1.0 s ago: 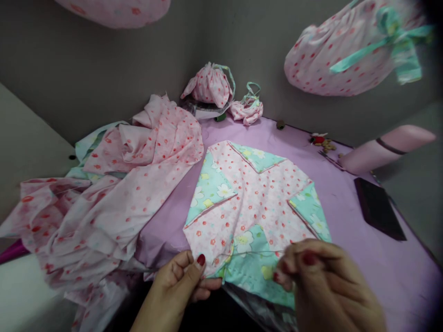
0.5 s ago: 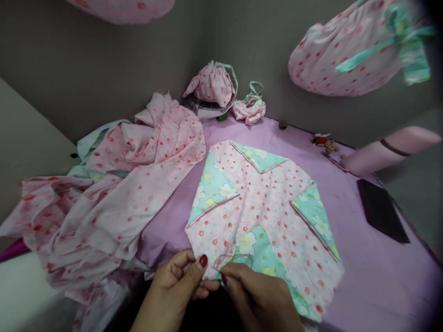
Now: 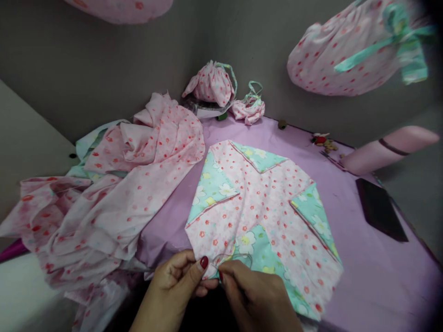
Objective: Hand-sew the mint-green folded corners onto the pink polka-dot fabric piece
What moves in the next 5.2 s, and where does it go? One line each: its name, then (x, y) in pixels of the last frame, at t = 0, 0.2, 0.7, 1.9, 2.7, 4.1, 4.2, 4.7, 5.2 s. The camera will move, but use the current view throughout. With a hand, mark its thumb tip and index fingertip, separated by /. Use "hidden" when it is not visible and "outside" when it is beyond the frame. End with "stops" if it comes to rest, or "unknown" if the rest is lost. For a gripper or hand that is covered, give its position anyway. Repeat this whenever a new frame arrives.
sewing needle with thread: (217, 269) (216, 267) (217, 267) (208, 262) (304, 245) (340, 267) (263, 259) (212, 266) (211, 266)
left hand: (209, 257)/(214, 257) (209, 258)/(215, 256) (211, 257)/(215, 263) (216, 264)/(219, 266) (210, 259)/(209, 258) (207, 250)/(205, 257) (207, 251)/(204, 262) (206, 254)/(203, 258) (203, 251)/(204, 253)
right hand: (229, 271)/(217, 278) (227, 268)/(217, 278) (227, 271)/(218, 278) (215, 265)/(205, 267) (303, 245)/(301, 253) (331, 266)/(320, 268) (267, 256)/(261, 266) (222, 271)/(211, 278) (223, 272)/(210, 275)

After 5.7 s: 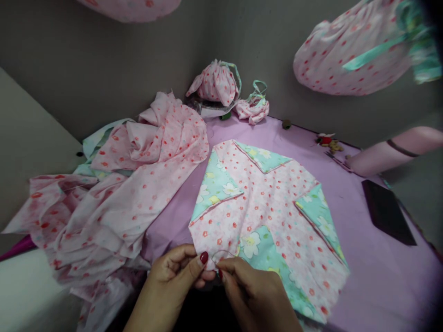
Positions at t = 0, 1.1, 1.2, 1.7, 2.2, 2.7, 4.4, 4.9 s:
sewing needle with thread: (215, 267) (214, 264) (214, 264) (214, 262) (210, 258) (211, 257) (262, 256) (234, 260)
left hand: (208, 253)/(210, 253) (209, 254)/(213, 257) (211, 255)/(212, 260) (214, 254)/(213, 255) (212, 257)/(213, 259) (214, 259)/(218, 260) (207, 252)/(203, 255) (208, 251)/(204, 258)
right hand: (229, 272)/(213, 274) (227, 269)/(213, 275) (226, 269)/(213, 274) (227, 266)/(214, 273) (218, 261)/(213, 266) (219, 255)/(211, 265) (272, 260)/(267, 256) unknown

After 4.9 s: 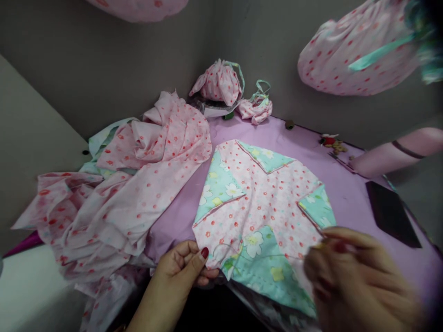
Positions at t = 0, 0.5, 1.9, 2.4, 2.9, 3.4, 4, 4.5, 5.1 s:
sewing needle with thread: (238, 259) (216, 262) (215, 260) (210, 256) (246, 239) (362, 221) (219, 245) (210, 254) (208, 252)
left hand: (211, 250)/(207, 257) (210, 250)/(211, 252) (212, 253)/(212, 256) (215, 259)/(219, 256) (213, 251)/(210, 260) (208, 248)/(199, 256) (208, 243)/(204, 246) (206, 244)/(202, 243) (206, 243)/(205, 248)

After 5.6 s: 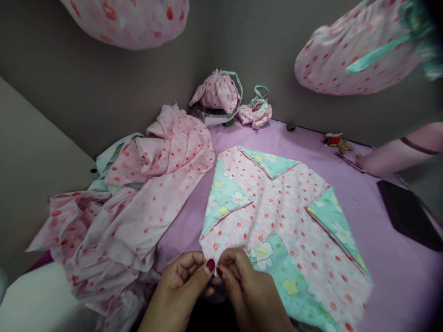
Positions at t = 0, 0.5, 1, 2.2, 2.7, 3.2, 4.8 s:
sewing needle with thread: (216, 266) (214, 263) (280, 239) (219, 261) (218, 264) (216, 263) hidden
left hand: (218, 261)/(218, 266) (216, 262)/(221, 265) (215, 260)/(212, 272) (213, 254)/(208, 254) (212, 253)/(210, 254) (213, 256)/(211, 259) unknown
right hand: (226, 266)/(219, 272) (221, 265)/(214, 268) (268, 237)/(266, 248) (228, 269)/(215, 266) (228, 270)/(217, 274) (224, 269)/(215, 274) unknown

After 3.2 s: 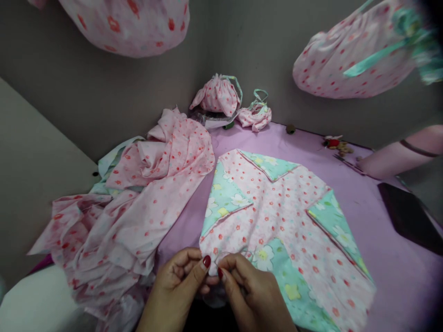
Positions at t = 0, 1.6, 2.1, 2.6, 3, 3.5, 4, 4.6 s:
sewing needle with thread: (217, 267) hidden hidden (275, 238) (402, 259) (248, 250) (218, 267) (217, 264)

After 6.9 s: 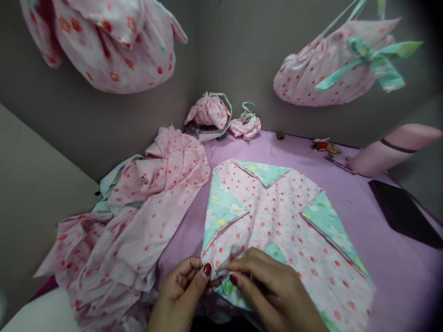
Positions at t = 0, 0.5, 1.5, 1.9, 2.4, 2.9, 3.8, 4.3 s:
sewing needle with thread: (226, 271) (221, 257) (279, 228) (331, 225) (225, 262) (220, 269) stops
left hand: (215, 266)/(214, 273) (217, 267)/(219, 274) (212, 264)/(208, 272) (213, 264)/(209, 272) (211, 261)/(211, 268) (208, 261)/(209, 263) (208, 261)/(208, 261) (212, 263)/(214, 268)
right hand: (236, 275)/(226, 282) (228, 259)/(222, 270) (280, 225)/(276, 227) (326, 223)/(331, 224) (232, 263)/(226, 278) (228, 273)/(219, 275) (226, 276)/(218, 282) (226, 276)/(218, 282)

